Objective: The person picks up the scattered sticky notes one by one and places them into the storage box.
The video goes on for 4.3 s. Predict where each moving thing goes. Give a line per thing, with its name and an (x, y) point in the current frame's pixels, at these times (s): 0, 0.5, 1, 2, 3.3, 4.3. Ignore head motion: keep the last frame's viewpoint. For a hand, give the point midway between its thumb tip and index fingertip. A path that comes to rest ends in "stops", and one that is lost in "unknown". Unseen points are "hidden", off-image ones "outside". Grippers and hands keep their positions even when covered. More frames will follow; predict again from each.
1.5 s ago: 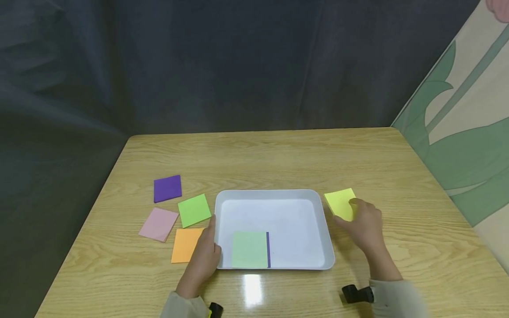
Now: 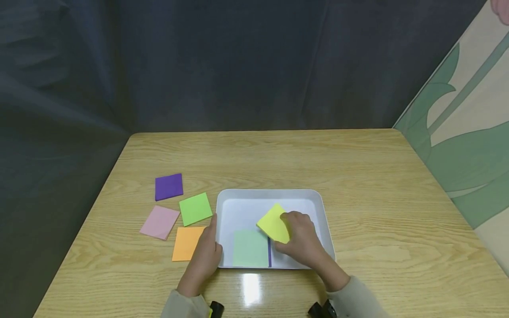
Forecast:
yellow sticky note pad: (276, 224) (261, 233) (251, 241) (249, 245) (249, 249) (249, 249)
right hand: (284, 232) (271, 240) (259, 247) (256, 252) (301, 215) (326, 214)

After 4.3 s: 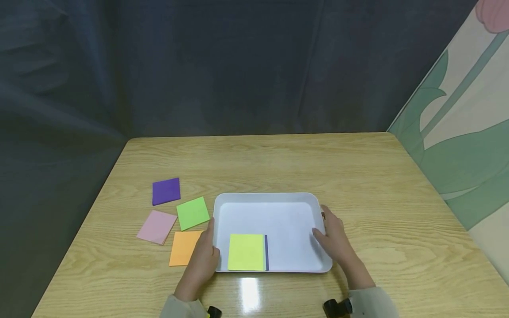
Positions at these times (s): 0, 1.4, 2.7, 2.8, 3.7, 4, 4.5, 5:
orange sticky note pad: (185, 248) (185, 248) (195, 243) (195, 243) (196, 243) (196, 243) (199, 236) (226, 233)

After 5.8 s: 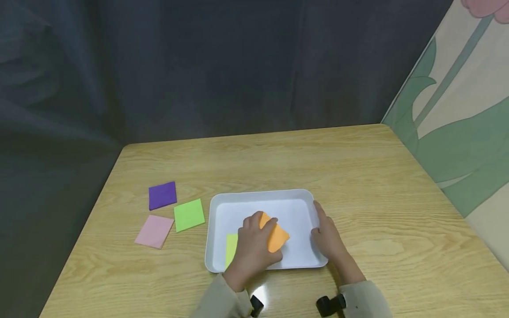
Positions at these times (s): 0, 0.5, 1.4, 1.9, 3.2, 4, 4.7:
orange sticky note pad: (274, 233) (298, 240) (307, 250) (302, 249) (298, 249) stops
left hand: (282, 235) (306, 244) (318, 252) (305, 248) (218, 212) (202, 216) (207, 212)

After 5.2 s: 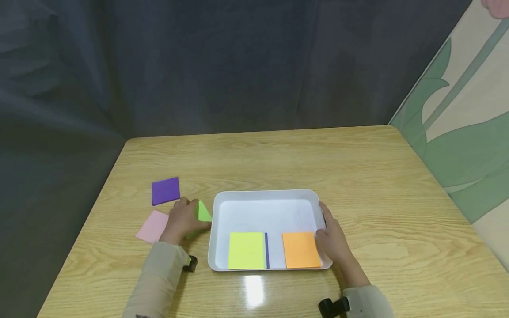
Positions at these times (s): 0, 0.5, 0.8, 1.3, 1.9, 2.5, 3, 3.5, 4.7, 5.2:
bright green sticky note pad: (202, 212) (202, 213) (203, 218) (200, 222) (207, 215) (248, 222) (289, 238) (307, 249) stops
left hand: (210, 213) (210, 214) (215, 213) (211, 222) (217, 214) (259, 221) (298, 238) (319, 250) (321, 245) (317, 244)

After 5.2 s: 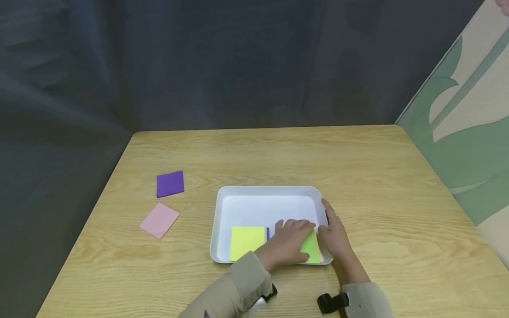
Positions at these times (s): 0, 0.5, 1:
left hand: (318, 240) (275, 217) (216, 203)

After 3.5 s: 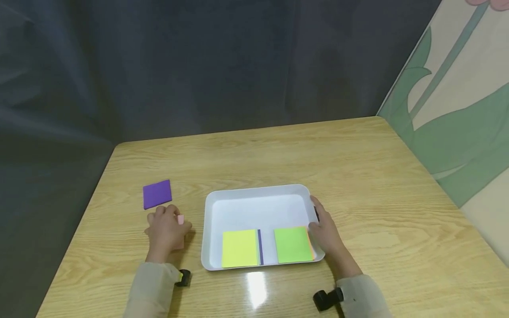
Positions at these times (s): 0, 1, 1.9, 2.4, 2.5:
pink sticky note pad: (180, 220) (234, 218) (292, 238) (301, 245) (302, 245)
left hand: (189, 221) (242, 219) (298, 238) (309, 244) (310, 245)

